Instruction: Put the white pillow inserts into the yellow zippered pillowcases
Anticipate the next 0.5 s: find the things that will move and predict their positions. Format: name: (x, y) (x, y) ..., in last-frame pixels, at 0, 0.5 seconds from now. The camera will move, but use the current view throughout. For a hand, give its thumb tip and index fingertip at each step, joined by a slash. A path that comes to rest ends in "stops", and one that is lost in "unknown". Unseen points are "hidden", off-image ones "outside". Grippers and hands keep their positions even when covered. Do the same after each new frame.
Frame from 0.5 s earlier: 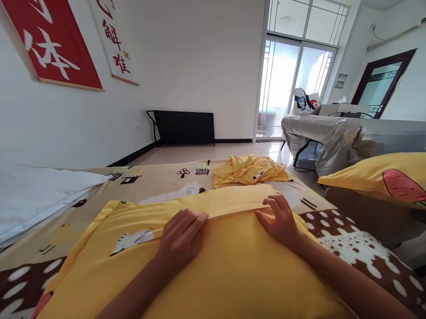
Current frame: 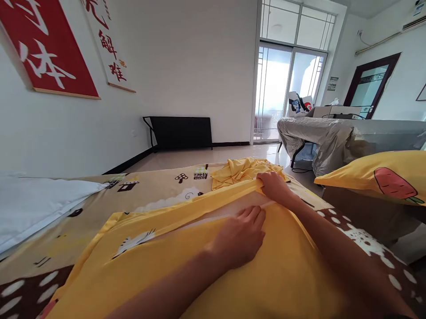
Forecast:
pillow in yellow zippered pillowcase: (200, 257) (202, 239)
left hand: (261, 231)/(264, 218) (269, 219)/(262, 212)

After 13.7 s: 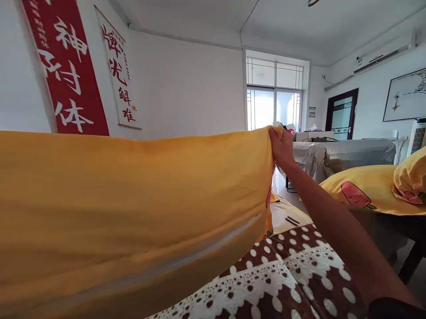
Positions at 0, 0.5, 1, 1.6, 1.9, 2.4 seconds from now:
pillow in yellow zippered pillowcase: (133, 222) (131, 228) (140, 228) (168, 220) (175, 217) (173, 215)
right hand: (273, 128)/(274, 137) (258, 131)/(261, 143) (236, 131)/(243, 144) (243, 136)/(248, 150) (260, 149)/(256, 141) (256, 196)/(254, 201)

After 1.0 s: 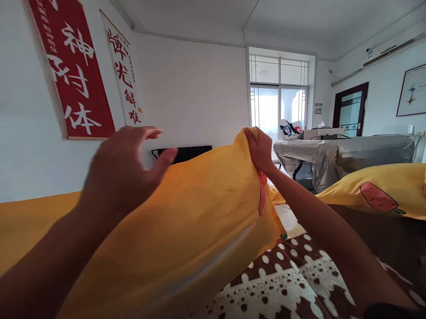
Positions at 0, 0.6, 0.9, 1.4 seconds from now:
pillow in yellow zippered pillowcase: (146, 239) (177, 233) (185, 229) (182, 222)
left hand: (184, 148)/(169, 129) (245, 173)/(224, 175) (238, 168)/(220, 179) (223, 156)/(214, 161)
right hand: (249, 128)/(256, 142) (262, 133)/(265, 149) (281, 148)/(272, 138) (269, 199)/(267, 204)

